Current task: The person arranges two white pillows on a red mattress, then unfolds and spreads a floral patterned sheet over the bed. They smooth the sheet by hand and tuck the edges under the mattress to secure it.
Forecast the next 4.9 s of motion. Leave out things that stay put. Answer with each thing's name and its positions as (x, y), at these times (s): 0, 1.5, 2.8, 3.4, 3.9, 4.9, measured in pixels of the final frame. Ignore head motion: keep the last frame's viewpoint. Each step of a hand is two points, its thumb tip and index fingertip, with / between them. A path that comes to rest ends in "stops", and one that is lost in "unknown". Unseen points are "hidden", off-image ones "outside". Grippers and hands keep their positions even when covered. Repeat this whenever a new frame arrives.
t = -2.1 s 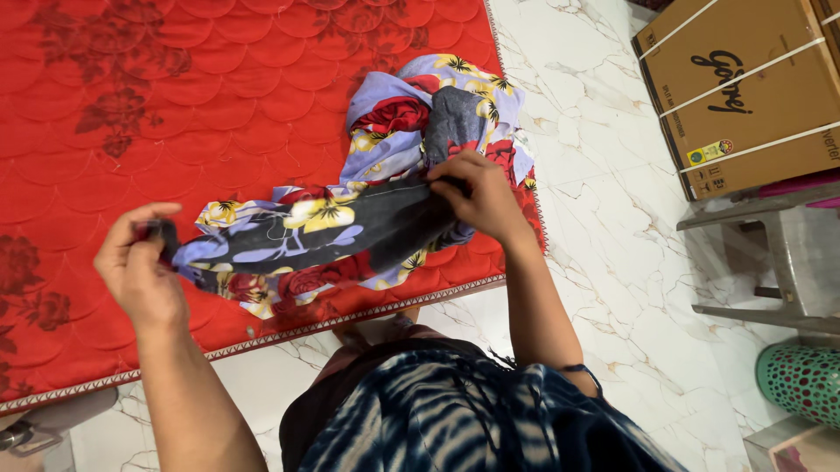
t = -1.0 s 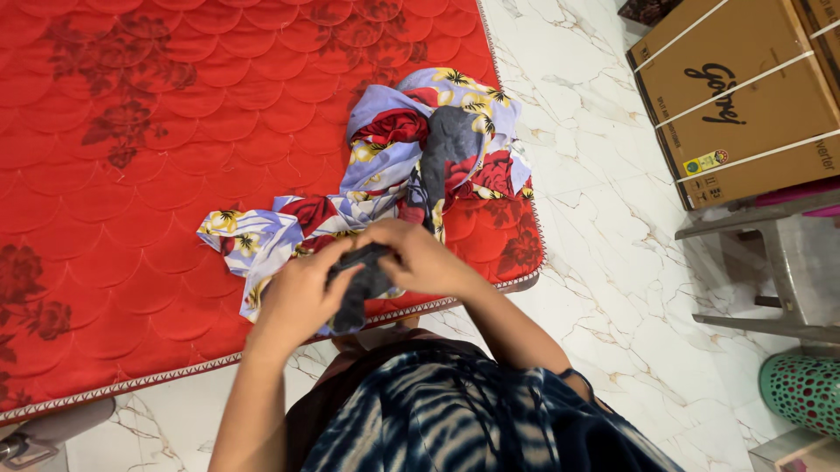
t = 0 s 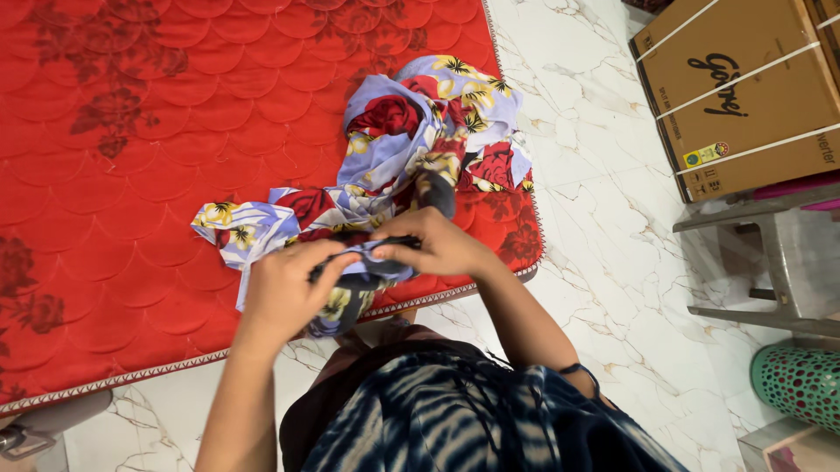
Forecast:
floral bed sheet: (381, 190) (361, 227) (305, 235) (372, 219) (380, 238) (408, 271)
left hand: (351, 258)/(341, 245) (204, 261)/(194, 257) (89, 244)/(79, 246) (344, 310)/(344, 274) (242, 359)/(234, 345) (389, 359)/(390, 343)
right hand: (384, 254)/(378, 242) (428, 234)/(428, 213) (479, 190)/(483, 181) (363, 313)/(353, 295) (445, 281)/(441, 268) (463, 310)/(453, 300)

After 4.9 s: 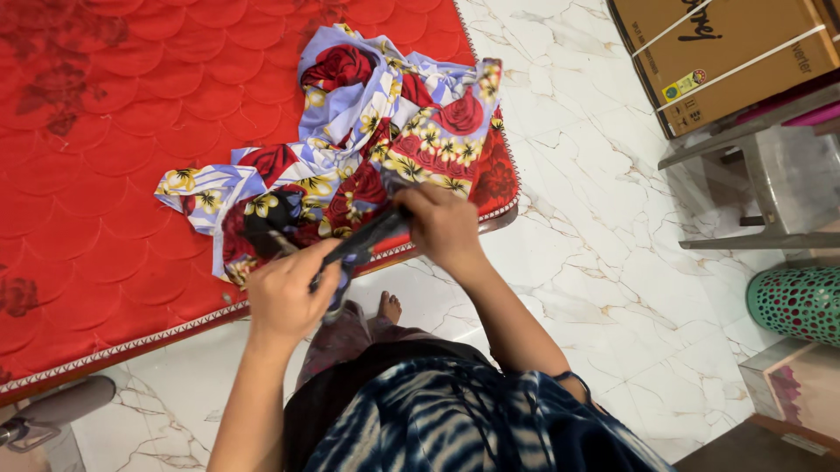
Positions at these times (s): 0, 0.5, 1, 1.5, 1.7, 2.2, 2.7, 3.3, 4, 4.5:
floral bed sheet: (348, 170) (370, 178) (362, 179) (332, 176) (313, 172) (301, 170) (300, 177) (305, 180) (301, 170) (290, 168)
left hand: (337, 259)/(336, 242) (329, 266)/(325, 255) (339, 290)/(349, 273) (244, 276)/(267, 269) (208, 279)/(231, 264) (210, 298)/(233, 287) (130, 275)/(151, 268) (189, 250)/(135, 210) (241, 255)/(257, 237) (240, 280)/(256, 242)
right hand: (416, 214)/(401, 201) (413, 310)/(406, 272) (375, 288)/(370, 280) (383, 199)/(379, 200) (344, 230)/(330, 206) (310, 281)/(327, 273) (355, 206)/(364, 195) (372, 226)/(365, 196) (367, 246)/(364, 234) (319, 289)/(301, 256)

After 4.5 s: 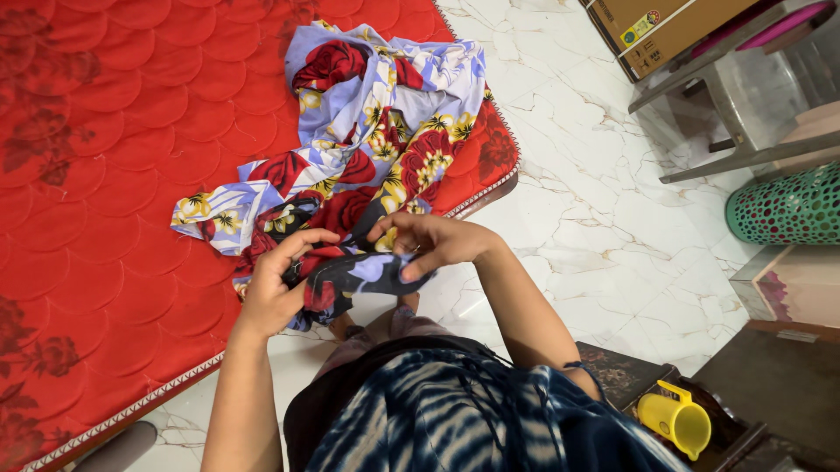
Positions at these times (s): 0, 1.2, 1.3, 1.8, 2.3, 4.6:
floral bed sheet: (354, 164) (349, 157) (348, 158) (353, 133) (349, 179) outside
left hand: (331, 277)/(335, 240) (304, 253)/(277, 198) (306, 251)/(286, 207) (328, 160)/(301, 116) (343, 218)/(335, 215) outside
right hand: (404, 271)/(375, 246) (405, 149)/(444, 127) (397, 127)/(442, 105) (362, 126)/(358, 115) (375, 183)/(367, 152) outside

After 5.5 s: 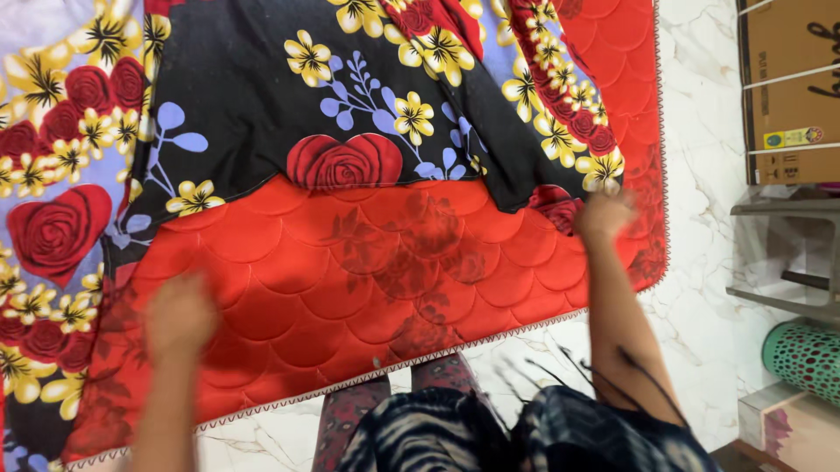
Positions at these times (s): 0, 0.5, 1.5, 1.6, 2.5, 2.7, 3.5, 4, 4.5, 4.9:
floral bed sheet: (289, 105) (366, 110) (386, 195) (385, 202) (419, 236) (422, 245) (505, 251) (536, 248) (547, 250) (546, 251)
left hand: (199, 296)/(197, 288) (339, 182)/(340, 158) (305, 376)/(304, 380) (307, 384)/(306, 388) (472, 342)/(472, 334) (478, 366)/(481, 358) (548, 289)/(542, 289) (593, 304)/(587, 302) (604, 302)/(597, 301) (622, 301)/(615, 301)
right hand: (584, 209)/(601, 191) (477, 192)/(489, 162) (510, 294)/(505, 282) (506, 305)/(502, 294) (603, 240)/(604, 236) (618, 280)/(616, 275) (636, 208)/(642, 202) (703, 224)/(703, 227) (662, 249)/(656, 245) (687, 236)/(685, 240)

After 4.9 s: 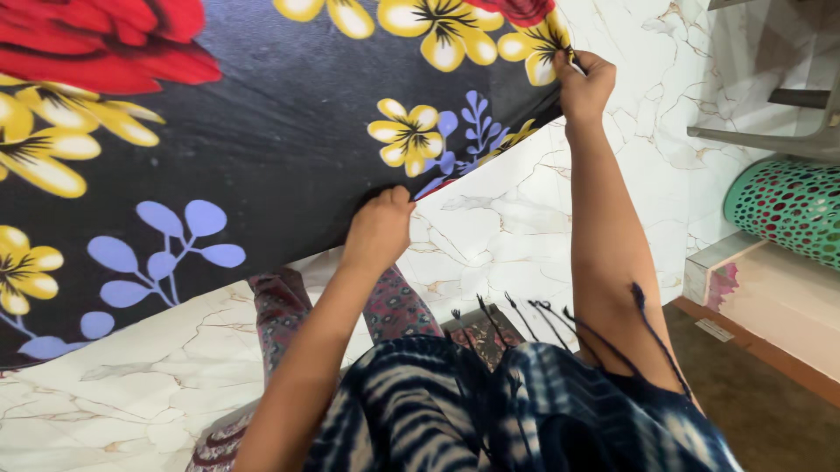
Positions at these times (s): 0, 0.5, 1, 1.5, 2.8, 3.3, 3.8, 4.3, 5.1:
floral bed sheet: (243, 131) (205, 149) (154, 167) (193, 163) (18, 220) outside outside outside outside
left hand: (412, 206)/(399, 208) (164, 227)/(77, 199) (120, 303)/(28, 308) (164, 122)/(76, 73) outside outside outside outside outside
right hand: (554, 55)/(553, 64) (354, 111)/(359, 60) (374, 76)/(395, 20) (206, 77)/(189, 10) (40, 203)/(22, 138) (44, 201)/(18, 139) outside outside outside

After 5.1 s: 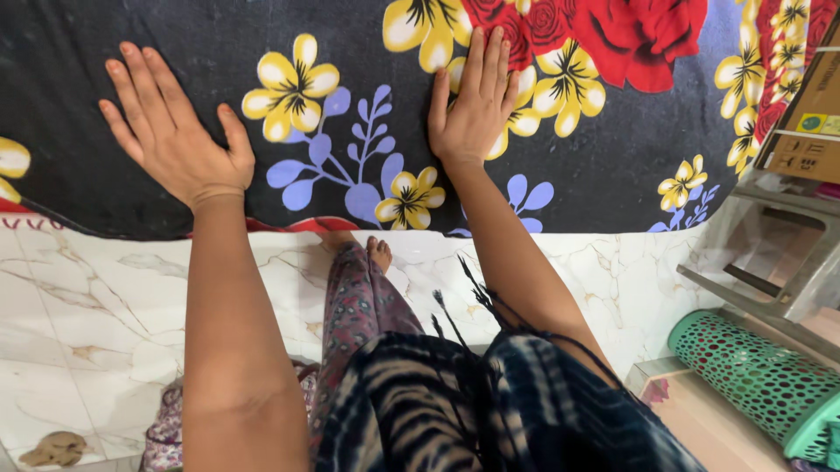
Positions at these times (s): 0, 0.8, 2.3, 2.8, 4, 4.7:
floral bed sheet: (394, 111) (380, 95) (246, 83) (191, 29) outside outside
left hand: (228, 110)/(143, 49) (224, 107)/(150, 50) (51, 6)/outside outside outside unknown
right hand: (444, 73)/(482, 31) (448, 71)/(487, 28) (360, 108)/(379, 64) (292, 66)/(304, 27) outside outside

